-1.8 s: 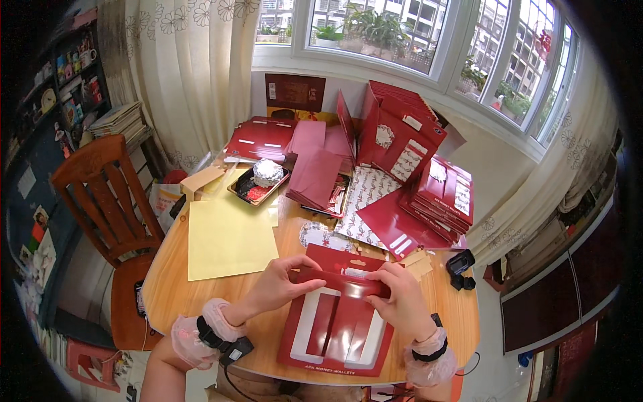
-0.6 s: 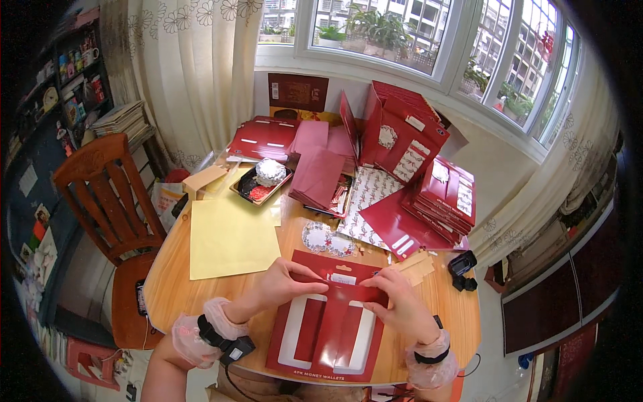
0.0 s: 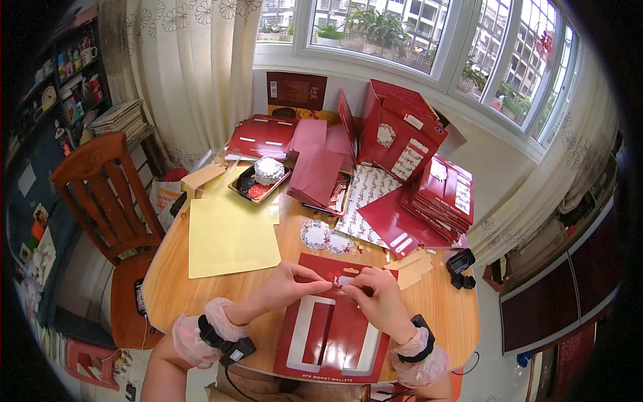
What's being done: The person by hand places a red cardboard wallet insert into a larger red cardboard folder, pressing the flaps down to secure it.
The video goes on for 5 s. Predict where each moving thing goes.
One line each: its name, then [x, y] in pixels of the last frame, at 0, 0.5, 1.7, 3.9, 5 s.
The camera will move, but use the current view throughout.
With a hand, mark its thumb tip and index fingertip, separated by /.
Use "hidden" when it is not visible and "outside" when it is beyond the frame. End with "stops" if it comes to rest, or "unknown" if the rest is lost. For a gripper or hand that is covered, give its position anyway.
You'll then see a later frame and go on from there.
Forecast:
red cardboard money wallet folder with windows: [338, 320] [339, 319] [326, 310] [355, 310] [355, 316]
left hand: [328, 284]/[328, 284] [328, 283]/[330, 284] [313, 269]/[311, 272] [327, 280]/[326, 252] [323, 288]/[328, 268]
right hand: [344, 290]/[350, 286] [351, 289]/[357, 284] [379, 282]/[385, 279] [347, 282]/[345, 260] [345, 292]/[351, 273]

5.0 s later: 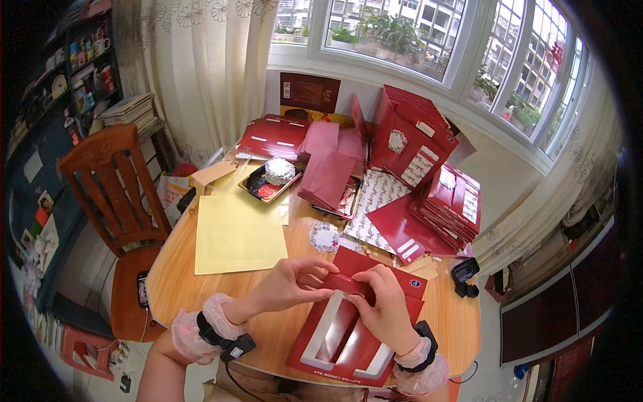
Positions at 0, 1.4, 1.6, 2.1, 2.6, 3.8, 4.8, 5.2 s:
red cardboard money wallet folder with windows: [360, 320] [347, 313] [346, 313] [346, 315] [334, 317] stops
left hand: [329, 290]/[335, 270] [328, 284]/[330, 275] [327, 285]/[328, 276] [326, 284]/[329, 276] [331, 294]/[332, 284] stops
right hand: [351, 296]/[358, 277] [374, 300]/[374, 278] [375, 301]/[375, 280] [375, 300]/[374, 283] [363, 306]/[364, 287] [365, 302]/[369, 291] [361, 293]/[366, 291] [360, 292]/[365, 290]

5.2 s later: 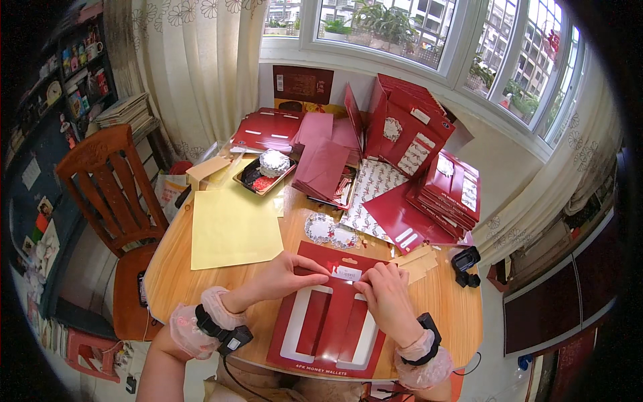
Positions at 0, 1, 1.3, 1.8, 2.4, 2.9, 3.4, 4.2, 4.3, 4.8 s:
red cardboard money wallet folder with windows: [333, 310] [327, 300] [328, 292] [338, 297] [327, 302] [340, 297] [339, 293] [345, 302] [337, 305] [345, 293]
left hand: [325, 278]/[328, 273] [313, 261]/[314, 258] [309, 254]/[309, 250] [305, 248]/[307, 252] [304, 251]/[305, 255] [304, 247]/[302, 252] [303, 247]/[302, 251] [307, 250]/[307, 255] [314, 261]/[316, 262] [321, 269]/[321, 263]
right hand: [357, 283]/[363, 281] [386, 276]/[385, 271] [384, 266]/[381, 264] [392, 260]/[390, 262] [393, 262]/[392, 265] [396, 259]/[398, 265] [401, 256]/[401, 265] [398, 255]/[395, 261] [393, 260]/[390, 262] [385, 272]/[385, 264]

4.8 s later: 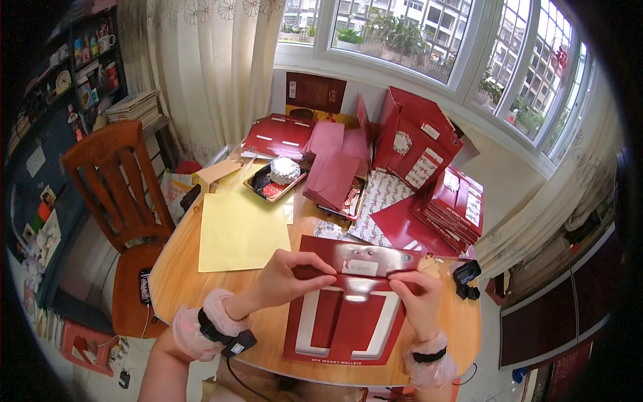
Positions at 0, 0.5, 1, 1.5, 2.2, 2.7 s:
red cardboard money wallet folder with windows: [352, 301] [369, 290] [370, 288] [368, 276] [321, 320] [324, 321]
left hand: [330, 278]/[330, 272] [330, 292]/[337, 280] [330, 285]/[337, 274] [331, 274]/[331, 243] [325, 271]/[332, 263] [316, 272]/[324, 255]
right hand: [391, 282]/[392, 275] [402, 298]/[411, 287] [402, 290]/[408, 283] [409, 280]/[413, 272] [361, 288]/[357, 284] [357, 296]/[358, 294]

